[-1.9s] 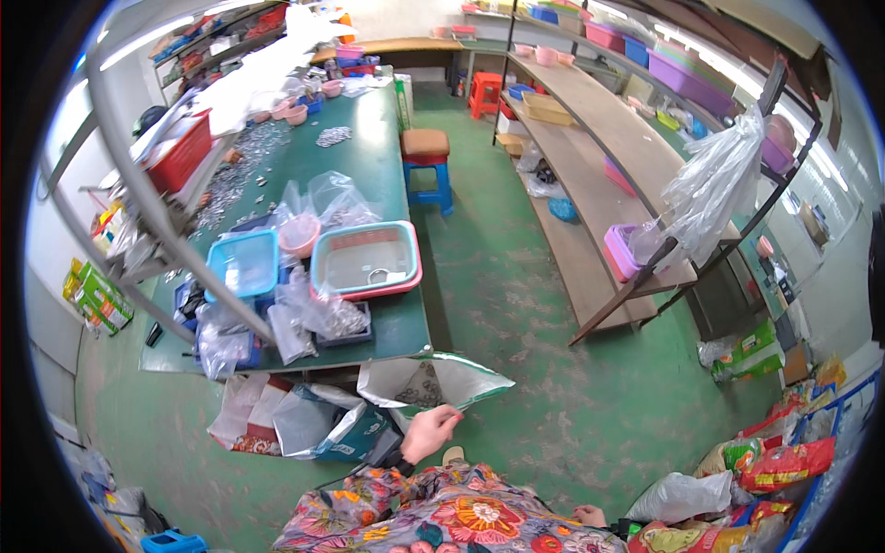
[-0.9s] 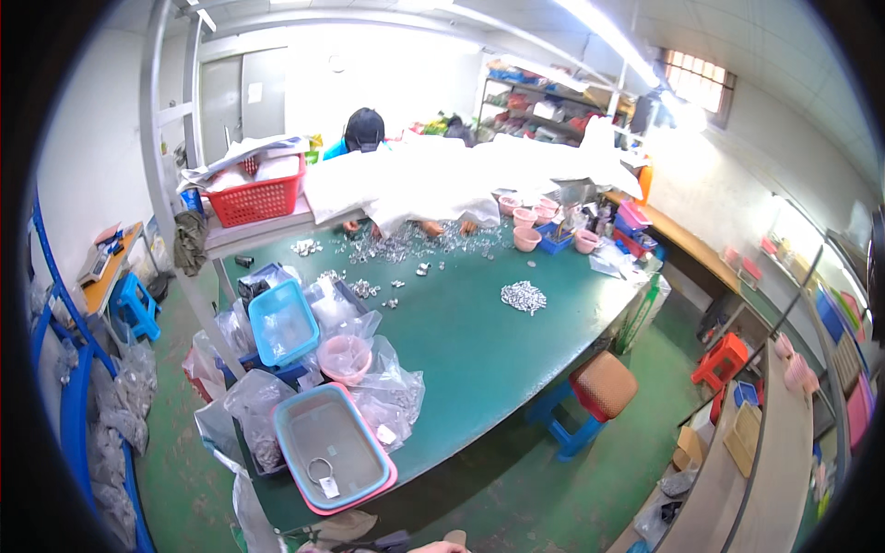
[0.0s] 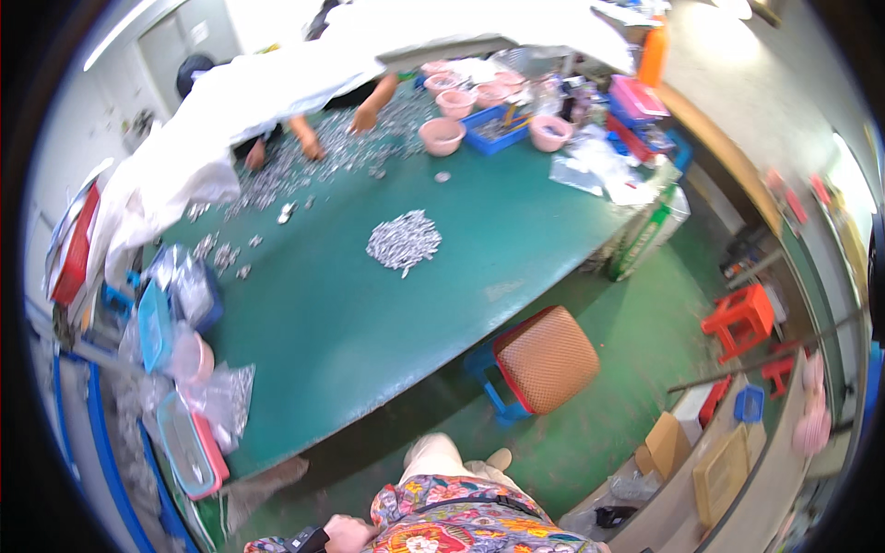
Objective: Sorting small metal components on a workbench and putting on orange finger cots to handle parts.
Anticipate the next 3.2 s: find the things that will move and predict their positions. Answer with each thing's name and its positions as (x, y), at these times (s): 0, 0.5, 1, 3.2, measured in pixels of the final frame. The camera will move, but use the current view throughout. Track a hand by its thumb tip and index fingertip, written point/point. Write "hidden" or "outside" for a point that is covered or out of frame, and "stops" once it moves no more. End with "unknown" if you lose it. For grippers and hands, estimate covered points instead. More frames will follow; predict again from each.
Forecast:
left hand: (369, 542)/(367, 535) (399, 487)/(405, 476) (433, 484)/(441, 473) (289, 278)/(287, 278)
right hand: (550, 514)/(537, 518) (591, 440)/(598, 438) (668, 387)/(684, 383) unknown

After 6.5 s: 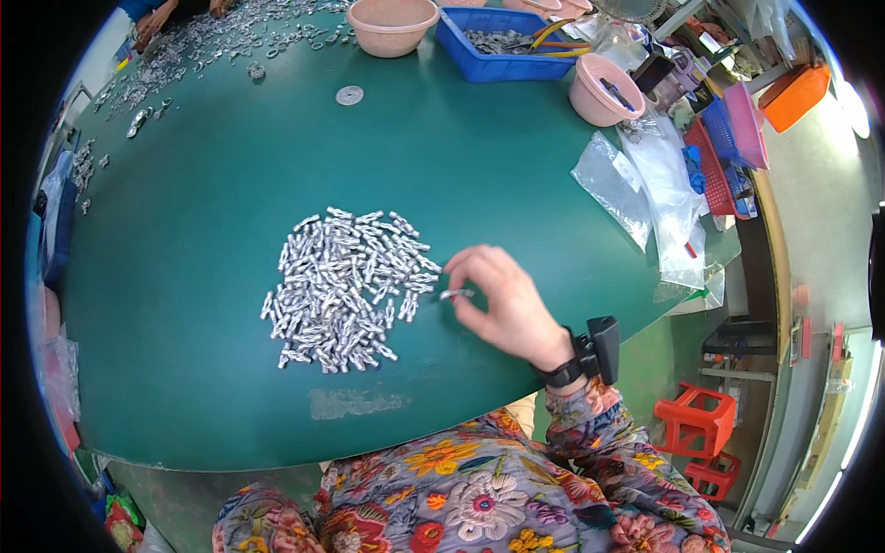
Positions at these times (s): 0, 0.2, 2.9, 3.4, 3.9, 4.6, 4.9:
small silver metal part: (455, 293) (436, 364) (448, 337) (448, 337) (448, 337) (409, 324) (429, 314)
right hand: (465, 297)/(467, 287) (451, 362)/(447, 353) (780, 501)/(789, 489) unknown

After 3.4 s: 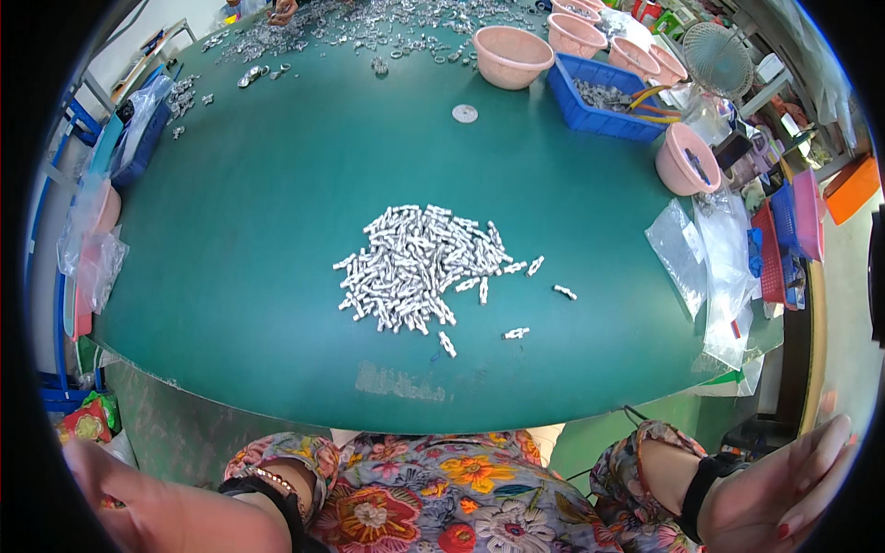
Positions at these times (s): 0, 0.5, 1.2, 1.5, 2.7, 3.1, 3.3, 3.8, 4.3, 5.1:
small silver metal part: (516, 333) (516, 333) (473, 327) (495, 321) (488, 354) (488, 351) (480, 343) (487, 354) (487, 354) (481, 362)
small silver metal part: hidden hidden hidden hidden hidden (474, 332) (474, 332) (477, 338) (475, 338) (461, 357)

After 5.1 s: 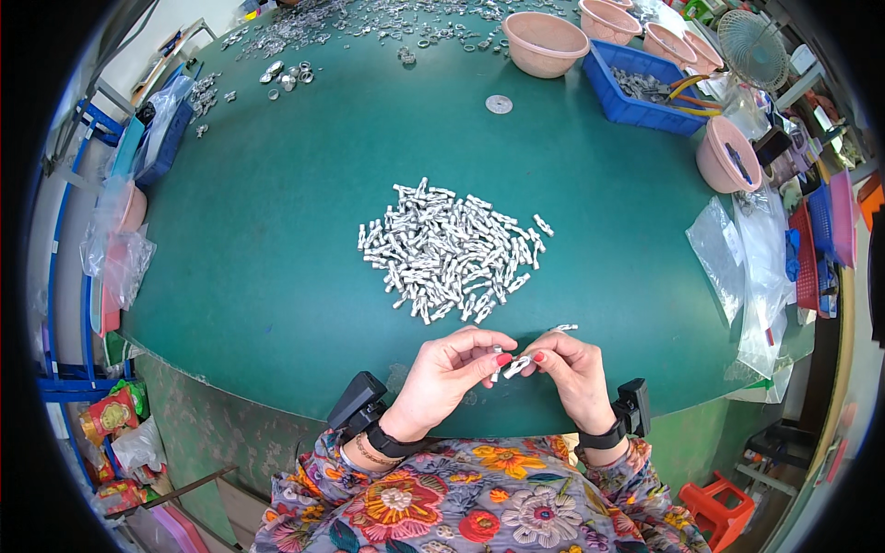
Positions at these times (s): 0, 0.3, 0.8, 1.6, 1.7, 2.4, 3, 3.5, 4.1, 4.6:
small silver metal part: (517, 366) (520, 357) (515, 358) (656, 235) stops
small silver metal part: (564, 328) (564, 328) (564, 328) (564, 328) (555, 309) (548, 341) (530, 409) (530, 409) (499, 374) (484, 357)
small silver metal part: (496, 364) (494, 359) (505, 359) (524, 358) (524, 358) (524, 358) (524, 358) (524, 358) (492, 369) (472, 355)
right hand: (531, 353)/(521, 356) (530, 352)/(520, 352) (527, 350)/(518, 351) (577, 316)/(574, 290) (574, 317)/(571, 295) (554, 347)/(552, 338) (553, 354)/(550, 335) (519, 315)/(515, 269) (506, 395)/(516, 386) (517, 314)/(514, 287)

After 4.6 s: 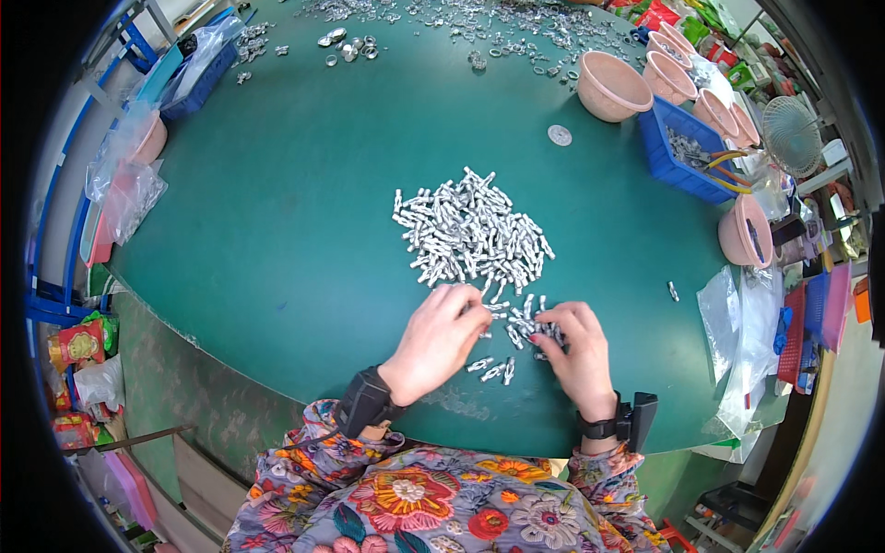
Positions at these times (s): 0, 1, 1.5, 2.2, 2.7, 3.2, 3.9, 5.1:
left hand: (479, 330)/(488, 320) (485, 353)/(496, 345) (500, 356)/(517, 345) (517, 353)/(523, 345) (512, 344)/(519, 340) (497, 342)/(501, 335) (491, 351)/(496, 344) (497, 381)/(516, 346)
right hand: (538, 339)/(543, 314) (556, 366)/(556, 349) (561, 358)/(555, 339) (583, 366)/(567, 346) (579, 363)/(572, 347) (557, 369)/(538, 344) (627, 353)/(613, 316) (635, 358)/(634, 332)

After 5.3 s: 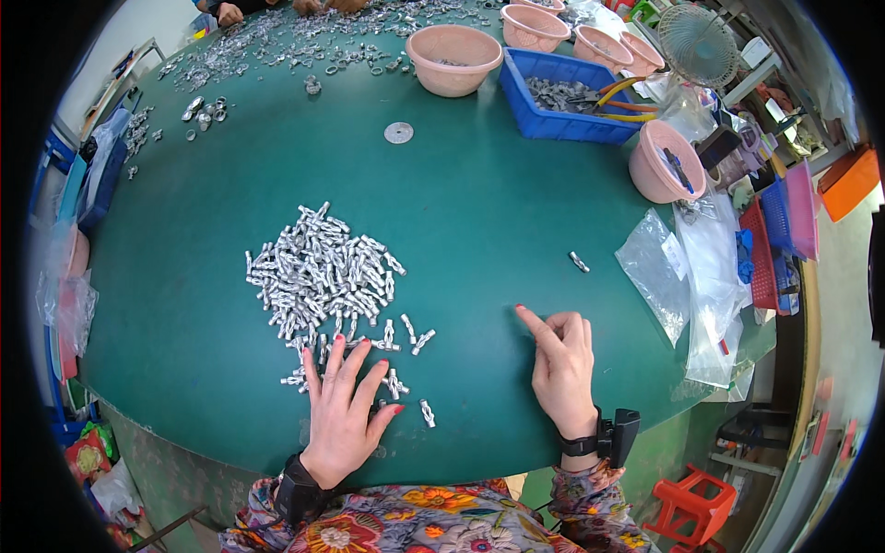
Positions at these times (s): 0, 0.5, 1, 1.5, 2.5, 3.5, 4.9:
right hand: (543, 344)/(526, 310) (528, 344)/(513, 311) (527, 314)/(528, 313) (523, 303)/(525, 301) (585, 205)/(592, 203) (717, 329)/(717, 323) (820, 323)/(822, 321)

